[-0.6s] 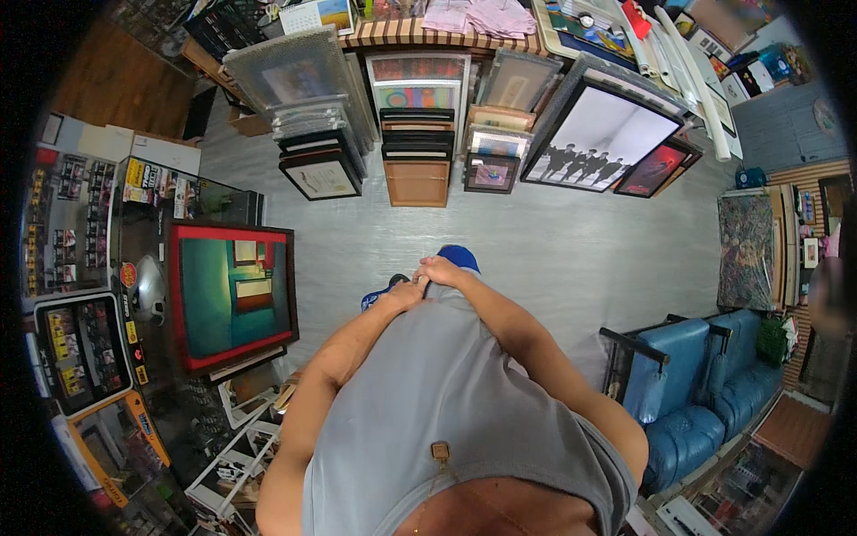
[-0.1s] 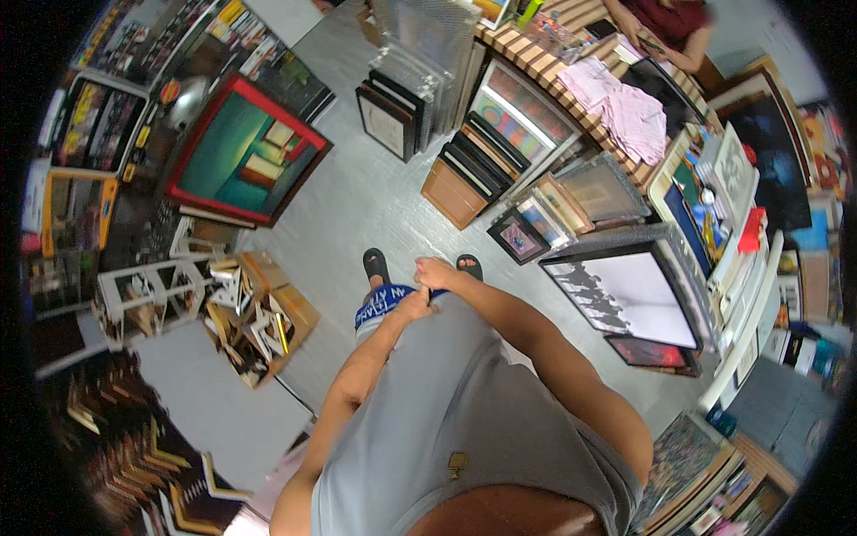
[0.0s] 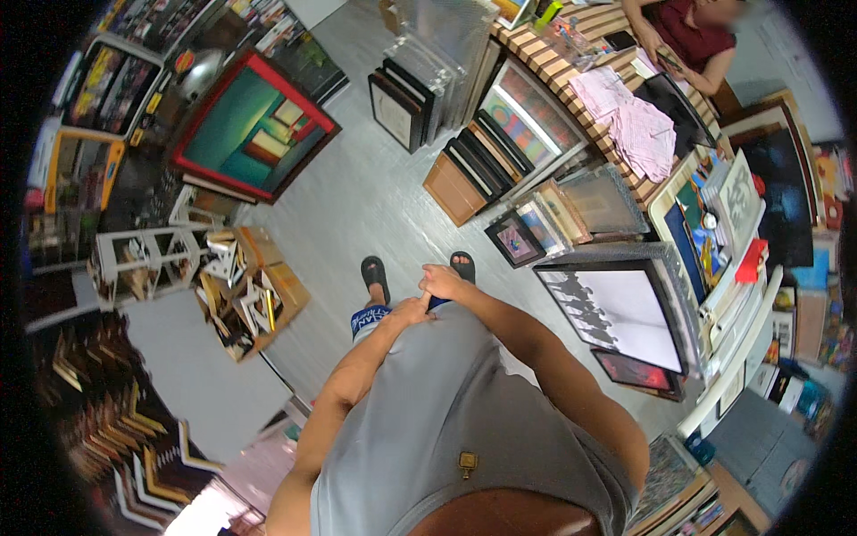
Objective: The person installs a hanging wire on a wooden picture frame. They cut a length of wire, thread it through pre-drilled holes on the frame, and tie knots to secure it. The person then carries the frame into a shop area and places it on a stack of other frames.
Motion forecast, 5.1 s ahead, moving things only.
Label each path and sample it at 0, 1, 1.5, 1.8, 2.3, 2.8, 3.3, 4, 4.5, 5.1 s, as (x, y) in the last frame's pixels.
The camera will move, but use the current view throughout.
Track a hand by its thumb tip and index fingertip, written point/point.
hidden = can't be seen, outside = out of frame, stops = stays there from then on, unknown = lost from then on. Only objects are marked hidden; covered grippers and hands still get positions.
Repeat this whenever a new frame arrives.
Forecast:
left hand: (436, 318)/(428, 285) (491, 424)/(474, 422) (453, 437)/(441, 432) (385, 446)/(381, 442) (356, 468)/(355, 466) (366, 490)/(367, 487) (370, 496)/(371, 493) (340, 500)/(342, 498) (392, 503)/(400, 501) outside
right hand: (423, 283)/(425, 268) (468, 436)/(468, 429) (435, 448)/(438, 435) (364, 426)/(370, 418) (380, 395)/(383, 386) (338, 447)/(340, 441) (343, 460)/(347, 454) (317, 471)/(319, 468) (343, 424)/(346, 413) outside

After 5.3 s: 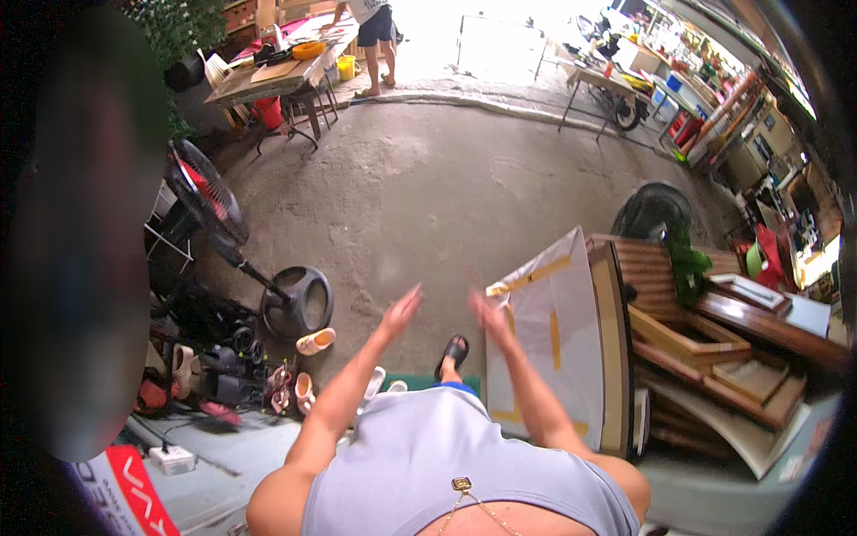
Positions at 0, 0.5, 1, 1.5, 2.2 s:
left hand: (413, 302)/(416, 288) (362, 348)/(363, 363) (426, 131)/(413, 133) (378, 125)/(375, 130) (345, 103)/(342, 103)
right hand: (477, 304)/(471, 293) (529, 316)/(530, 320) (460, 155)/(469, 159) (445, 106)/(448, 110) outside

